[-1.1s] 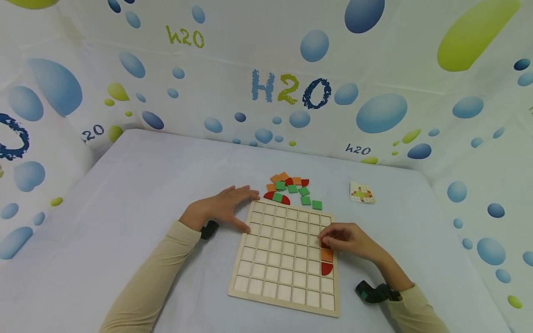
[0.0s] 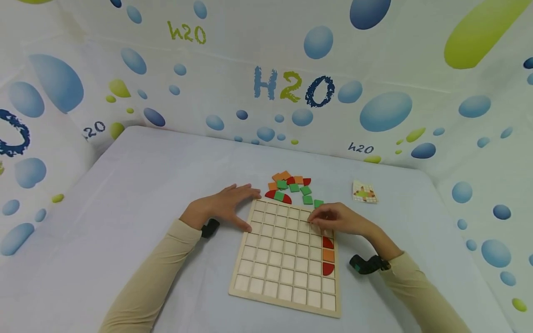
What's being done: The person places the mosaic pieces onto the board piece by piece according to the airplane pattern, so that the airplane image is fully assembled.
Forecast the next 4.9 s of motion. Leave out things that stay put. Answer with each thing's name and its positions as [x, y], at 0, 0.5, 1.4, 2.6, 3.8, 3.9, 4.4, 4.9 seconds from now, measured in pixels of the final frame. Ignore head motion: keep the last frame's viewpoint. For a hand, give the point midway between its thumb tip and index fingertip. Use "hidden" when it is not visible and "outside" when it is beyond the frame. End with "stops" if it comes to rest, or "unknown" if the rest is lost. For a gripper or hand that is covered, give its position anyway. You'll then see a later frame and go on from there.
orange square mosaic tile: [299, 180] [299, 180] [299, 180] [299, 180] [304, 187] [305, 187] [308, 190] [312, 193]
right hand: [305, 222] [301, 215] [299, 197] [292, 184] [297, 189] [298, 189] [301, 191] [306, 197]

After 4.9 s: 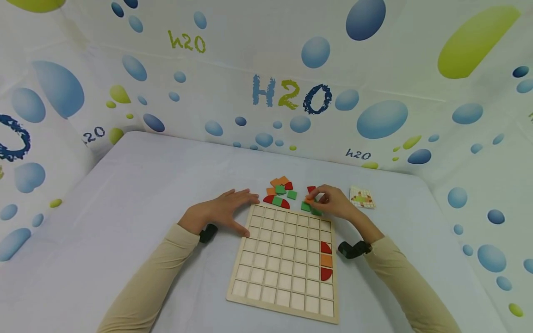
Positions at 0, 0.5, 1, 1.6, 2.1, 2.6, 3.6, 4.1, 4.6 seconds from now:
orange square mosaic tile: [310, 199] [314, 204] [319, 210] [320, 220] [320, 226] [322, 233] [317, 248] [315, 256] [314, 257]
right hand: [303, 202] [308, 208] [315, 213] [315, 224] [316, 231] [317, 237] [313, 250] [311, 257] [308, 258]

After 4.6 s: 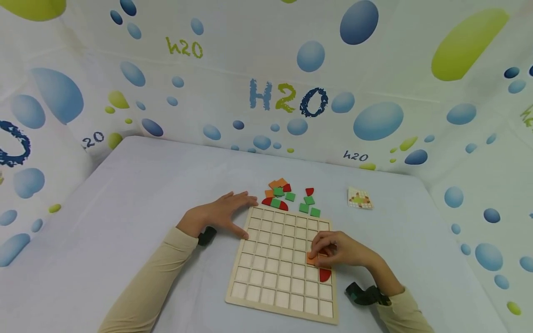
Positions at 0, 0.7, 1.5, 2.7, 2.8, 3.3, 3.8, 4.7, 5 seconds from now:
right hand: [306, 260] [302, 244] [289, 229] [274, 200] [272, 199] [266, 194] [264, 196] [269, 196] [269, 196]

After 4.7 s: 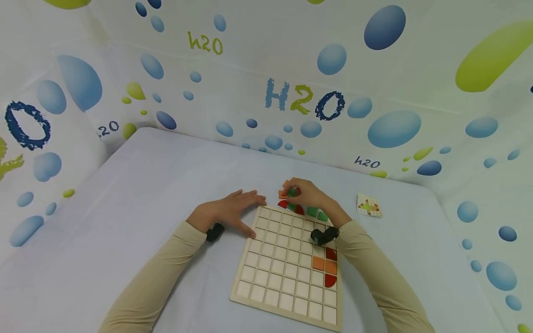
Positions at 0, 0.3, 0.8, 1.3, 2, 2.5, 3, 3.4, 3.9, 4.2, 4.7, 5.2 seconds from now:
orange square mosaic tile: [282, 194] [282, 195] [282, 194] [284, 195] [292, 201] [296, 207] [302, 215] [306, 222] [309, 227] [313, 230] [319, 237] [322, 245]
right hand: [278, 196] [278, 197] [277, 195] [279, 199] [286, 205] [290, 212] [297, 219] [301, 225] [305, 231] [310, 233] [316, 240] [319, 247]

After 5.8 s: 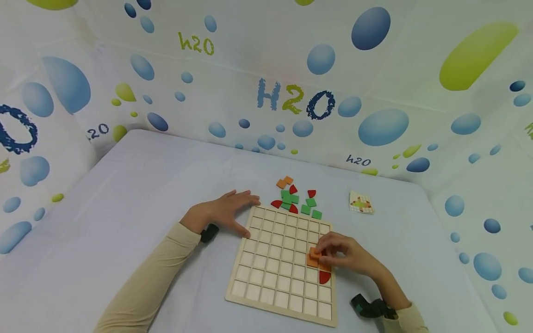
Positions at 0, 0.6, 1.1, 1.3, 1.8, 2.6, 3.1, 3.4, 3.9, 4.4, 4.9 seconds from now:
orange square mosaic tile: [315, 253] [315, 265] [315, 275] stops
right hand: [313, 256] [312, 268] [311, 277] [310, 279] [306, 276] [310, 252] [312, 240] [314, 234] [314, 223] [310, 219] [311, 214]

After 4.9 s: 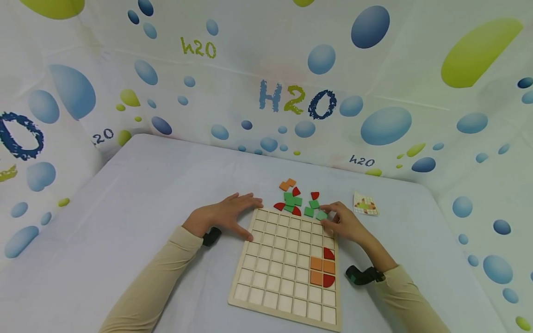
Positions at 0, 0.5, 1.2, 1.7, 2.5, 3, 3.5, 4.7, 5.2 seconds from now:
green square mosaic tile: [321, 216] [323, 217] [324, 218] [322, 226] [312, 247] [309, 252] [304, 260] stops
right hand: [315, 215] [316, 215] [320, 216] [319, 223] [306, 242] [303, 247] [298, 255] [300, 243] [302, 234]

